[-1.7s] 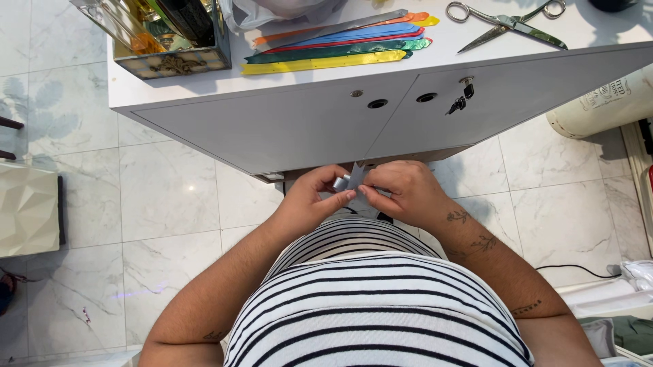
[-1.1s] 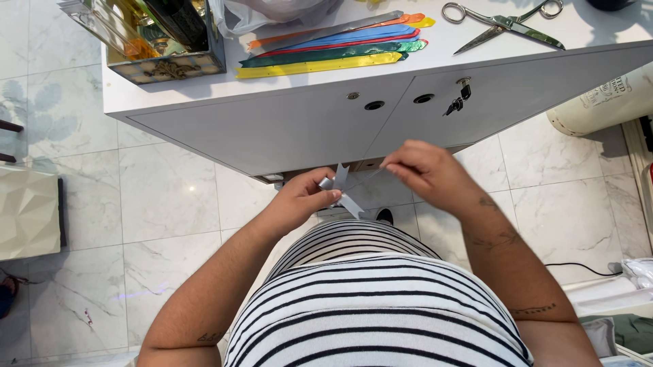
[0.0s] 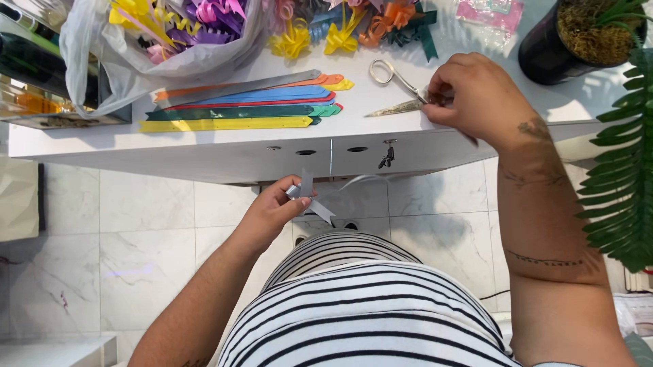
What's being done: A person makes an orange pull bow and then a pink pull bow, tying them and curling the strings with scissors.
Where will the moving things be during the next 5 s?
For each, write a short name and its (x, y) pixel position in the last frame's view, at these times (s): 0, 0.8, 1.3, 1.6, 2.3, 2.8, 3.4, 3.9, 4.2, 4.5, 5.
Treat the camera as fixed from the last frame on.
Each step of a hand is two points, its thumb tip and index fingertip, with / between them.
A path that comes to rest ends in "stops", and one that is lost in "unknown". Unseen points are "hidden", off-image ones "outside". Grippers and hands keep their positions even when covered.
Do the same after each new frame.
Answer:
silver-gray pull bow: (306, 192) (322, 201) (340, 210) (333, 215) (340, 227) (340, 225) (332, 212) (316, 212) (323, 230) (298, 242) (235, 270)
metal scissors: (428, 101) (404, 212) (375, 213) (373, 218) (384, 222) (384, 220) (384, 218) (437, 223) (405, 237) (341, 243) (253, 285)
left hand: (309, 199)/(314, 195) (319, 199)/(328, 195) (335, 213)/(337, 213) (339, 219)/(342, 219) (342, 227)/(342, 227) (341, 224)/(341, 222) (332, 212)/(334, 211) (319, 213)/(318, 212) (329, 230)/(325, 228) (304, 241)/(300, 240) (249, 274)/(243, 272)
right hand: (429, 109)/(436, 96) (391, 217)/(391, 212) (348, 206)/(357, 206) (343, 209)/(359, 215) (354, 217)/(354, 207) (353, 211)/(352, 201) (356, 209)/(358, 205) (418, 224)/(423, 206) (391, 241)/(395, 235) (328, 237)/(331, 227) (248, 268)/(263, 269)

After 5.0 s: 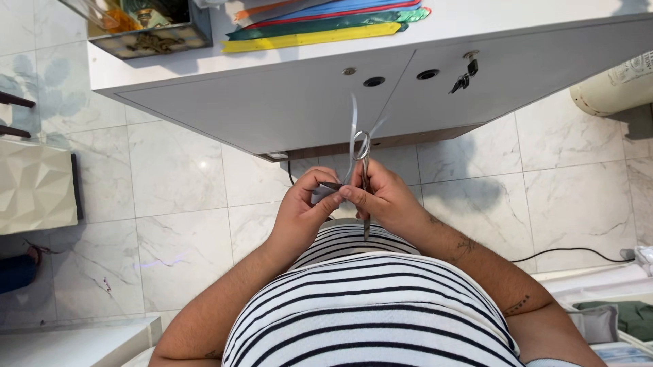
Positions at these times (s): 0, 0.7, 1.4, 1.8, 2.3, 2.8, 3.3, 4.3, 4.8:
silver-gray pull bow: (326, 192) (315, 209) (305, 199) (287, 189) (263, 184) (253, 170) (271, 176) outside outside
metal scissors: (365, 187) (350, 208) (361, 202) (378, 193) (404, 194) (476, 179) (415, 175) (494, 11) (493, 15)
left hand: (343, 193)/(335, 193) (334, 212)/(330, 210) (322, 201)/(319, 201) (301, 189)/(299, 190) (277, 185)/(274, 186) (247, 177)/(245, 177) (277, 187)/(277, 174) outside outside
right hand: (341, 187)/(352, 191) (332, 200)/(339, 212) (352, 183)/(354, 201) (375, 167)/(372, 188) (402, 167)/(397, 188) (481, 159)/(470, 175) (399, 169)/(401, 159) outside (480, 4)/outside

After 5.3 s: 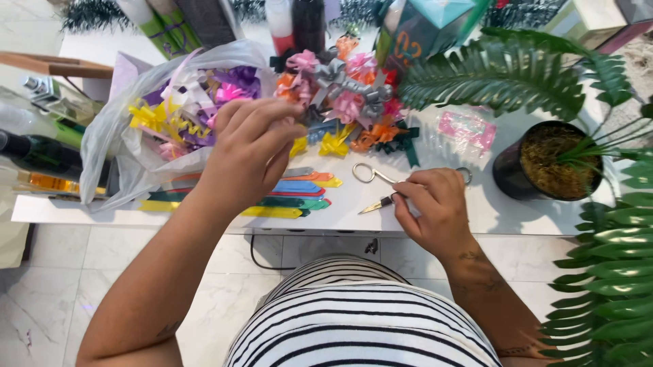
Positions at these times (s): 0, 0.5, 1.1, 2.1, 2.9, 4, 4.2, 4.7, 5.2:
metal scissors: (402, 196) (412, 186) stops
silver-gray pull bow: (289, 172) (214, 180) (217, 184) (216, 254) (311, 273) (327, 308) (328, 309) (321, 315) (317, 304)
left hand: (290, 137)/(302, 137) (211, 227)/(226, 224) (178, 233)/(191, 235) (253, 252)/(261, 251) (326, 262)/(323, 256) (326, 277)/(313, 268) (324, 281)/(316, 283) (320, 291)/(321, 296) (321, 284)/(324, 280)
right hand: (397, 194)/(396, 188) (285, 176)/(286, 164) (288, 179)/(296, 173) (264, 272)/(272, 255) (329, 262)/(327, 257) (333, 289)/(332, 279) (337, 288)/(333, 283) (329, 289)/(326, 287) (330, 283)/(326, 282)

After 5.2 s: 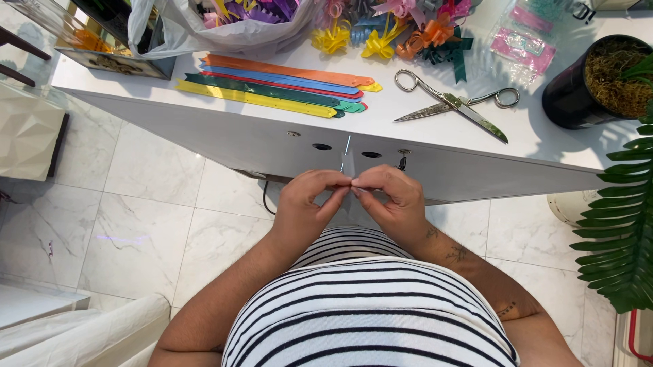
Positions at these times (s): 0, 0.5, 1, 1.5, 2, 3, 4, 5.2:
silver-gray pull bow: (350, 180) (347, 182) (341, 183) (340, 187) (334, 199) (335, 214) (285, 235) (186, 236)
left hand: (347, 187)/(352, 181) (342, 182)/(346, 177) (338, 185)/(337, 183) (336, 188)/(331, 186) (334, 197)/(329, 196) (334, 211)/(333, 212) (291, 220)/(287, 223) (193, 238)/(192, 232)
right hand: (355, 188)/(353, 184) (347, 177)/(342, 176) (341, 169)/(338, 168) (339, 154)/(335, 153) (340, 139)/(339, 139) (376, 81)/(380, 82) (334, 85)/(342, 85) (168, 228)/(180, 233)

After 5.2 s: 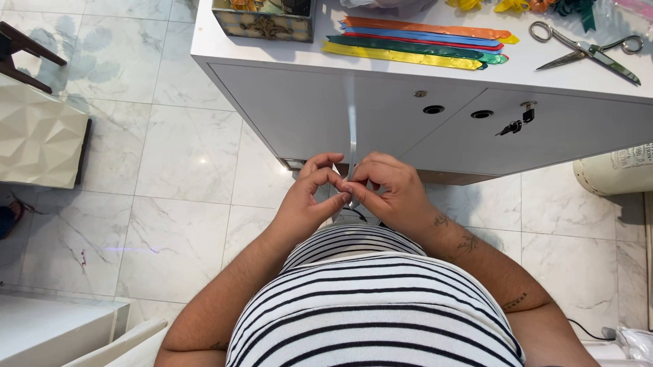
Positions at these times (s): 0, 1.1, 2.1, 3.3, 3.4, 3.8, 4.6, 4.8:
silver-gray pull bow: (350, 194) (351, 206) (354, 151) (358, 167) (358, 169) (360, 167) (367, 179) (368, 181)
left hand: (349, 197)/(345, 193) (345, 197)/(347, 196) (345, 150)/(342, 147) (355, 160)/(356, 158) (355, 163)/(355, 161) (352, 159)/(356, 158) (359, 181)/(364, 170) (360, 182)/(366, 174)
right hand: (343, 183)/(352, 188) (384, 149)/(385, 148) (336, 188)/(337, 186) (359, 161)/(359, 158) (361, 161)/(361, 160) (362, 155)/(361, 151) (374, 165)/(372, 161) (376, 173)/(374, 166)

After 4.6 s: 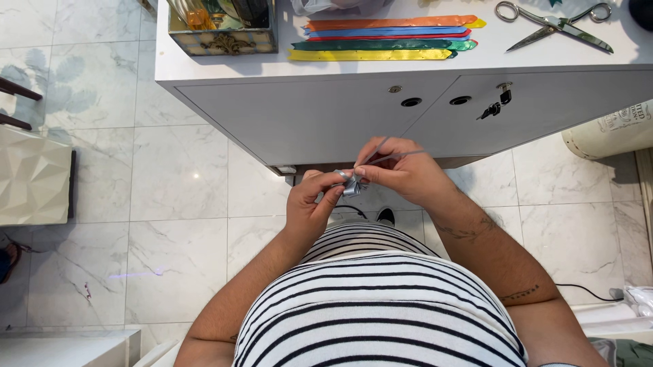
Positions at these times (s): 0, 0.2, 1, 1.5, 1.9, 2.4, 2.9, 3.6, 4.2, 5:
silver-gray pull bow: (351, 185) (353, 187) (357, 203) (366, 209) (365, 225) (356, 236) (354, 227) (354, 218) (342, 205) (337, 202)
left hand: (344, 187)/(347, 176) (345, 189)/(350, 180) (351, 201)/(353, 187) (353, 205)/(362, 198) (358, 222)/(369, 211) (346, 228)/(361, 223) (343, 222)/(354, 216) (354, 211)/(345, 198) (335, 191)/(327, 182) (329, 190)/(319, 180)
right hand: (356, 170)/(354, 167) (359, 178)/(356, 171) (359, 193)/(357, 187) (369, 195)/(365, 194) (363, 217)/(361, 210) (358, 231)/(358, 222) (361, 216)/(362, 212) (362, 214)/(360, 210) (356, 215)/(352, 210) (343, 204)/(349, 206)

